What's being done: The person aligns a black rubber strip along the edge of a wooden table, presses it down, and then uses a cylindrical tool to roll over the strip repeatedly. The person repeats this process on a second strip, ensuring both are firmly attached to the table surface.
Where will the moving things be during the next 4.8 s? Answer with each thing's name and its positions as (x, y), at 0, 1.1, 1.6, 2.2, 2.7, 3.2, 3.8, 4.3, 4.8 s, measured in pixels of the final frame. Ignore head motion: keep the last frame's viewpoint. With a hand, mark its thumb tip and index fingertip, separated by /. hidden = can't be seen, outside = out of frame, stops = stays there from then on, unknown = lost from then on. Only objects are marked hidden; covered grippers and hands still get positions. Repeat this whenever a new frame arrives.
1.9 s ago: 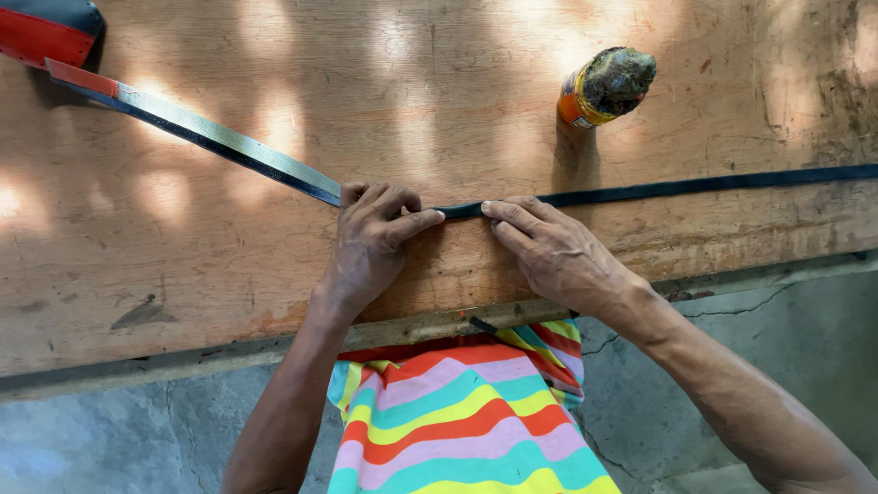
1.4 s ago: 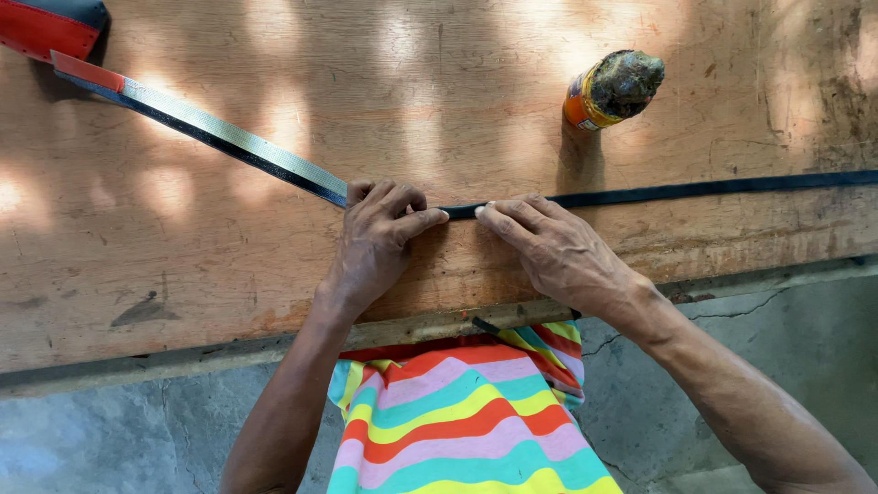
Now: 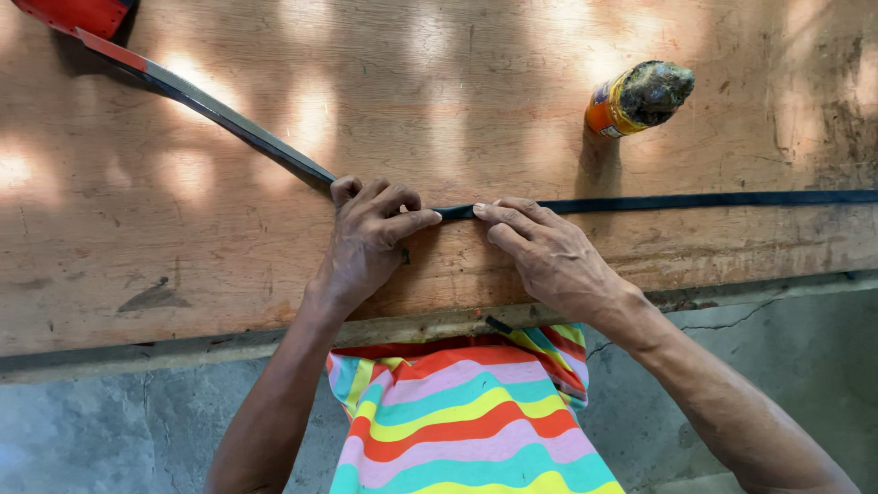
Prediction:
long black strip with red tip: (565, 206) (529, 205) (528, 206) (500, 210) (484, 208) (464, 213) (458, 212) (449, 214) (447, 214)
left hand: (407, 229)/(435, 218) (368, 248)/(382, 220) (366, 242)/(379, 220) (347, 236)/(358, 219) (322, 232)/(338, 221) (298, 234)/(305, 223) (288, 230)/(302, 225) (268, 233)/(271, 224) (262, 232)/(271, 225)
right hand: (516, 251)/(490, 228) (460, 254)/(451, 233) (452, 248)/(443, 228) (437, 266)/(407, 230) (416, 258)/(393, 228) (399, 264)/(367, 235) (384, 262)/(336, 219) (373, 265)/(334, 233) (370, 267)/(331, 231)

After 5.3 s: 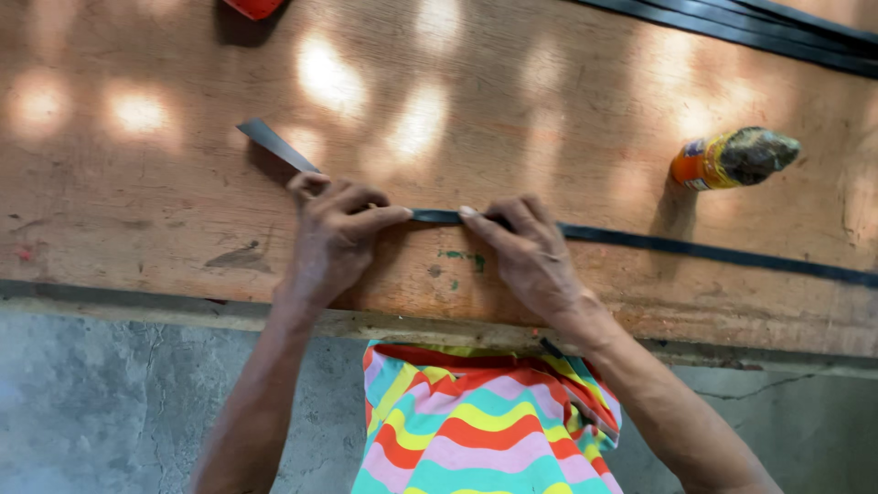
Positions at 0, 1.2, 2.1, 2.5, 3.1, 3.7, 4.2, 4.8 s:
long black strip with red tip: (590, 235) (697, 253) (684, 255) (686, 256) (671, 250) (656, 248) (645, 244) (628, 245)
left hand: (398, 218)/(412, 214) (525, 251)/(558, 246) (495, 249)/(532, 247) (490, 249)/(527, 244) (465, 245)/(501, 237) (460, 244)/(483, 229) (448, 242)/(469, 230) (428, 235)/(445, 223)
right hand: (491, 235)/(464, 212) (604, 270)/(597, 237) (590, 284)/(570, 258) (567, 289)/(548, 246) (569, 283)/(545, 248) (544, 288)/(523, 251) (542, 276)/(519, 245) (504, 275)/(483, 241)

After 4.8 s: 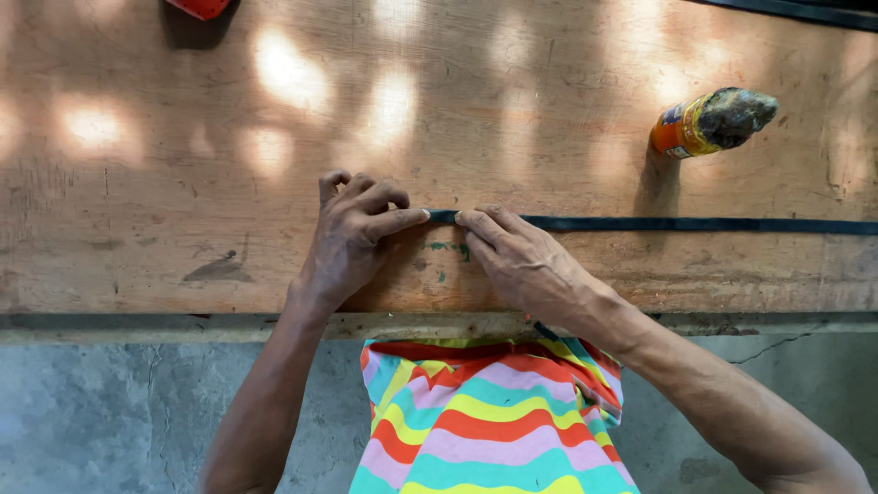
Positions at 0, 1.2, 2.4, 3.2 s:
long black strip with red tip: (615, 224) (587, 220) (594, 223) (624, 219)
left hand: (410, 228)/(426, 214) (376, 218)/(393, 210) (371, 198)/(366, 194) (373, 204)/(378, 190)
right hand: (491, 263)/(467, 230) (462, 253)/(433, 225) (431, 252)/(386, 201) (440, 263)/(451, 260)

